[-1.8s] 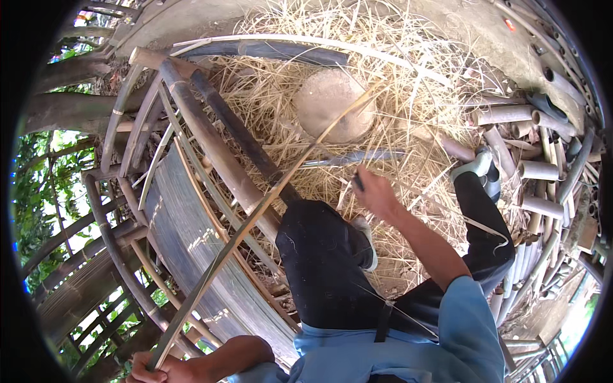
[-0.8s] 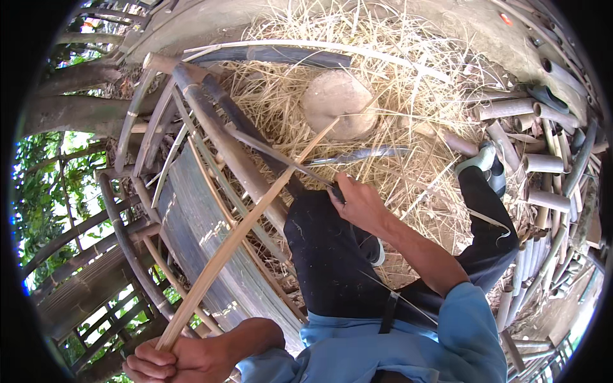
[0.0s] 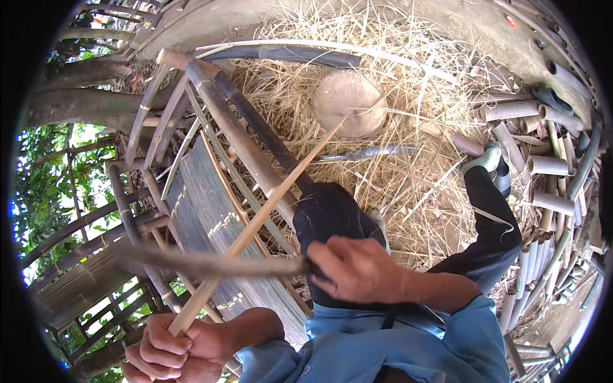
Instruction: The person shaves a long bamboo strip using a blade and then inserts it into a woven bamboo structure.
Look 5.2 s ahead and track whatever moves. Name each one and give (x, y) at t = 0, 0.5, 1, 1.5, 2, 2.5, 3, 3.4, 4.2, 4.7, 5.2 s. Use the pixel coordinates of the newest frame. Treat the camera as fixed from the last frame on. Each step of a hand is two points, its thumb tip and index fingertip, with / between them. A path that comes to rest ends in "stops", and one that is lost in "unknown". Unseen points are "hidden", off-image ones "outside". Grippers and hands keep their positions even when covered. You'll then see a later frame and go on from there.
long thin bamboo strip: (251, 230) (254, 223) (263, 203) (187, 110) (152, 61) (278, 156) (313, 202) (377, 191) (343, 213) (364, 230) (369, 227)
large knife with black handle: (244, 266) (292, 180) (328, 164) (398, 142) (465, 79) (313, 195) (328, 236) (506, 4) (350, 266) (462, 131) (419, 162)
left hand: outside/(159, 381) outside/(153, 381) outside/(141, 372) (198, 125)/(188, 110) (178, 89)/(164, 71) (293, 202)/(283, 163) (327, 260)/(329, 237) (321, 314)/(324, 299) (316, 321)/(318, 305) (318, 324)/(322, 310) (336, 323)/(335, 307)
right hand: (317, 262)/(324, 249) (337, 209)/(347, 202) (359, 189)/(365, 181) (389, 162)/(400, 157) (475, 139)/(482, 143) (349, 231)/(401, 191) (352, 267)/(407, 213) (520, 69)/(521, 71) (368, 278)/(406, 252) (474, 179)/(481, 174) (432, 200)/(447, 191)

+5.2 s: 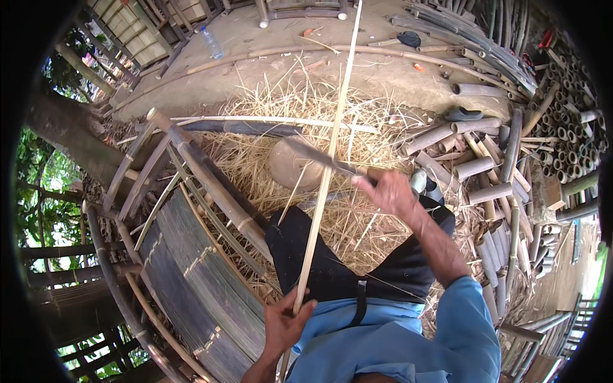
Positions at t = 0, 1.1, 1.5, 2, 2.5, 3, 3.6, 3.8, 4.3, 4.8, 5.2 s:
long thin bamboo strip: (317, 215) (306, 231) (340, 251) (299, 235) (300, 246) (307, 247) (312, 254) (304, 237) (308, 244) (321, 255) (305, 251)
large knife with black handle: (340, 168) (328, 173) (378, 146) (330, 197) (314, 232) (321, 241) (350, 172) (321, 246) (327, 213) (371, 169) (360, 172)
left hand: (311, 303)/(307, 292) (298, 313)/(301, 303) (298, 351)/(301, 336) (301, 271)/(304, 258) (300, 290)/(302, 279) (299, 310)/(301, 302) (298, 314)/(300, 308) (305, 284)/(305, 273) (307, 297)/(307, 289) (299, 338)/(298, 327) (297, 310)/(299, 300)
right hand: (352, 183)/(368, 186) (346, 190)/(358, 190) (364, 156)/(360, 167) (344, 222)/(351, 220) (328, 249)/(345, 246) (335, 244)/(348, 238) (366, 185)/(375, 193) (334, 255)/(348, 249) (337, 232)/(351, 229) (381, 185)/(374, 174) (372, 184)/(382, 190)

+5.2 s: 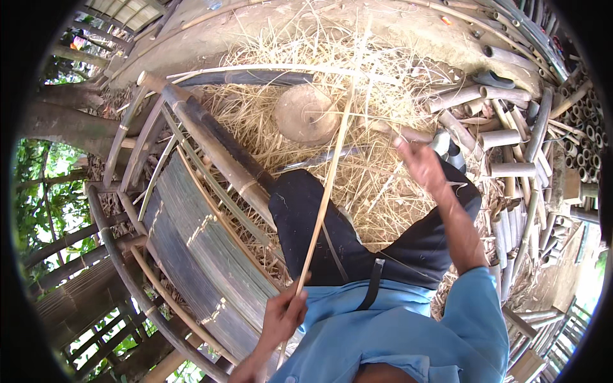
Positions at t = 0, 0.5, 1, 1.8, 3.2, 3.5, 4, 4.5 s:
long thin bamboo strip: (319, 222) (322, 198) (339, 209) (327, 202) (324, 229) (254, 216) (233, 228) (236, 178)
large knife with black handle: (388, 129) (330, 225) (367, 144) (328, 240) (413, 104) (381, 128) (366, 144) (341, 150)
left hand: (307, 293)/(310, 278) (320, 257)/(326, 243) (320, 287)/(326, 275) (321, 252)/(329, 240) (267, 325)/(268, 318) (217, 331)/(209, 318) (126, 353)/(108, 333) (120, 236)/(150, 226)
right hand: (402, 146)/(411, 153) (348, 235)/(371, 222) (384, 154)/(398, 156) (344, 241)/(363, 227) (399, 107)/(396, 121) (382, 111)/(362, 128) (353, 129)/(347, 134) (335, 174)/(339, 168)

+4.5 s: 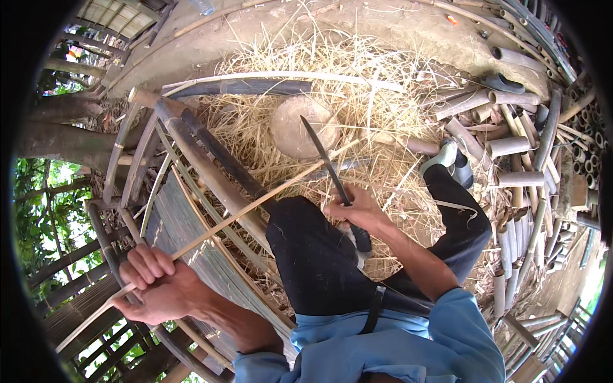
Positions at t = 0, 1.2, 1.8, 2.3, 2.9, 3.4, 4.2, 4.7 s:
long thin bamboo strip: (218, 228) (275, 191) (275, 193) (277, 189) (259, 198) (255, 208) stops
large knife with black handle: (333, 177) (278, 150) (299, 149) (319, 140) (328, 157) (288, 160) (338, 158) (277, 171)
left hand: (116, 294)/(141, 285) (178, 322)/(217, 304) (182, 323)/(221, 306) (168, 313)/(205, 293) (144, 318)/(173, 295) (147, 329)/(171, 300) (146, 328)/(171, 298) (164, 341)/(184, 306)
right hand: (327, 205)/(332, 196) (319, 168)/(328, 154) (323, 174)/(330, 167) (332, 168)/(338, 161) (329, 174)/(335, 163) (315, 178)/(322, 170) (336, 166)/(341, 160) (312, 181)/(319, 173)

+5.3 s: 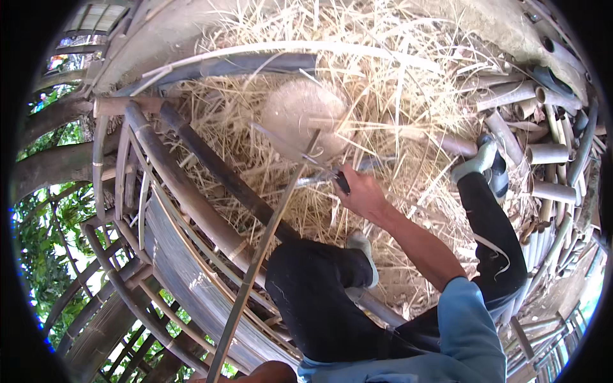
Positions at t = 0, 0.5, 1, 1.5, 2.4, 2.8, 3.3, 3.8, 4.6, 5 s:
long thin bamboo strip: (248, 280) (237, 283) (238, 282) (246, 281) (241, 287) (240, 288) (194, 337) (231, 340) (217, 342) (107, 366)
large knife with black handle: (308, 158) (335, 164) (281, 198) (353, 163) (297, 177) (332, 159) (344, 140) (447, 107) (507, 144) (450, 157)
left hand: outside outside outside outside outside outside outside (247, 360)/(239, 352) (210, 364)/(208, 353) unknown
right hand: (339, 177)/(345, 168) (335, 184)/(345, 175) (326, 209)/(331, 199) (354, 181)/(359, 173) (337, 199)/(342, 188) (350, 178)/(354, 170) (344, 172)/(352, 174) (401, 157)/(419, 149) (463, 172)/(471, 169) (428, 189)/(430, 184)

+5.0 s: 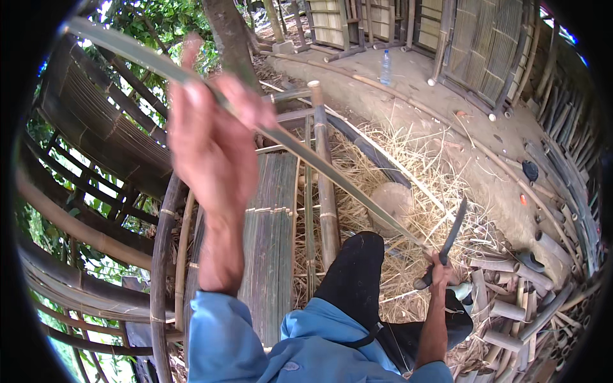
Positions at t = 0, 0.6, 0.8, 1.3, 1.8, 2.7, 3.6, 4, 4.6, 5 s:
long thin bamboo strip: (268, 126) (218, 164) (248, 220) (274, 248) (284, 244) (299, 230) (300, 241) (303, 246) (306, 226) (305, 252)
large knife with black handle: (449, 241) (435, 259) (430, 261) (408, 240) (306, 209) (282, 190) (286, 187) (291, 186) (311, 169) (299, 190)
left hand: (191, 90)/(207, 48) (232, 115)/(233, 137) (254, 212)/(259, 217) (273, 254)/(276, 259) (281, 259)/(286, 259) (290, 329)/(302, 337) (298, 323)/(306, 330) (302, 322)/(310, 328) (304, 303)/(314, 315) (310, 311)/(308, 310)
right hand: (434, 252)/(434, 255) (422, 268)/(424, 270) (417, 271)/(419, 274) (400, 262)/(409, 259) (299, 226)/(313, 227) (292, 219)/(298, 213) (295, 214)/(299, 209) (299, 213)/(303, 207) (303, 197)/(310, 191) (306, 212)/(313, 204)

